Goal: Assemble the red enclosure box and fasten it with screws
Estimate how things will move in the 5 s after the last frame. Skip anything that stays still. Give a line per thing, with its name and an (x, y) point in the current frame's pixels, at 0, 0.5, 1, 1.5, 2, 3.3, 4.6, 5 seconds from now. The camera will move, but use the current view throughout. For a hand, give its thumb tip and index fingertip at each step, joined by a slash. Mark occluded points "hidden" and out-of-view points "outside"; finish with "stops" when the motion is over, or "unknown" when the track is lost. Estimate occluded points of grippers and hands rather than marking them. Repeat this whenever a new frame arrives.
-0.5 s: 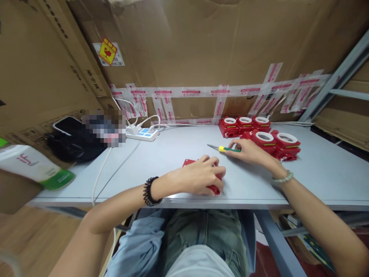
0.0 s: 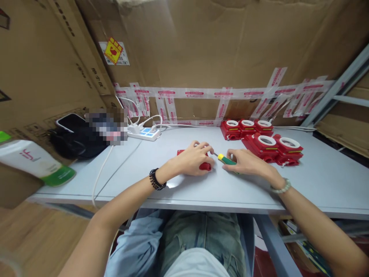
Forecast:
green and yellow screwdriver: (223, 158) (223, 158) (223, 158) (227, 150) (232, 147) (235, 159) (233, 164) (232, 165)
left hand: (209, 171)/(211, 168) (190, 143)/(191, 138) (191, 149)/(192, 141) (196, 159)/(196, 145) (211, 171)/(215, 157) (201, 171)/(207, 149) stops
right hand: (224, 166)/(231, 162) (219, 159)/(223, 154) (223, 162)/(224, 159) (227, 155)/(229, 147) (233, 146)/(239, 144) (236, 156)/(240, 157) (234, 158)/(236, 162) (233, 163)/(236, 168)

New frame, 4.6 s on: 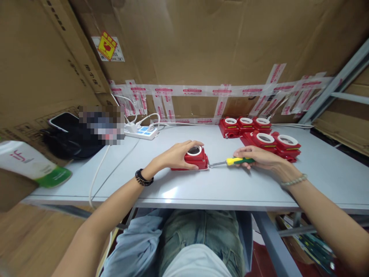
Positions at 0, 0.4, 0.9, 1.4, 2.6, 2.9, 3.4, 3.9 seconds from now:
red enclosure box with white ring: (191, 158) (190, 159) (190, 159) (189, 159) (181, 148) stops
green and yellow screwdriver: (232, 162) (231, 163) (231, 162) (231, 163) (230, 162) (219, 156) (220, 137) (215, 134)
metal T-wrench with string: hidden hidden hidden hidden (189, 167) (189, 167) (201, 181) (202, 190)
left hand: (199, 169)/(204, 147) (198, 169)/(204, 147) (198, 168)/(203, 147) (198, 168)/(203, 147) (189, 154)/(191, 134) (189, 153)/(191, 136) (202, 180)/(205, 183) (207, 194)/(208, 192)
right hand: (233, 156)/(235, 160) (232, 161)/(235, 166) (231, 160)/(239, 170) (231, 161)/(234, 166) (231, 169)/(229, 164) (217, 161)/(219, 158) (216, 139)/(220, 141) (214, 138)/(218, 133)

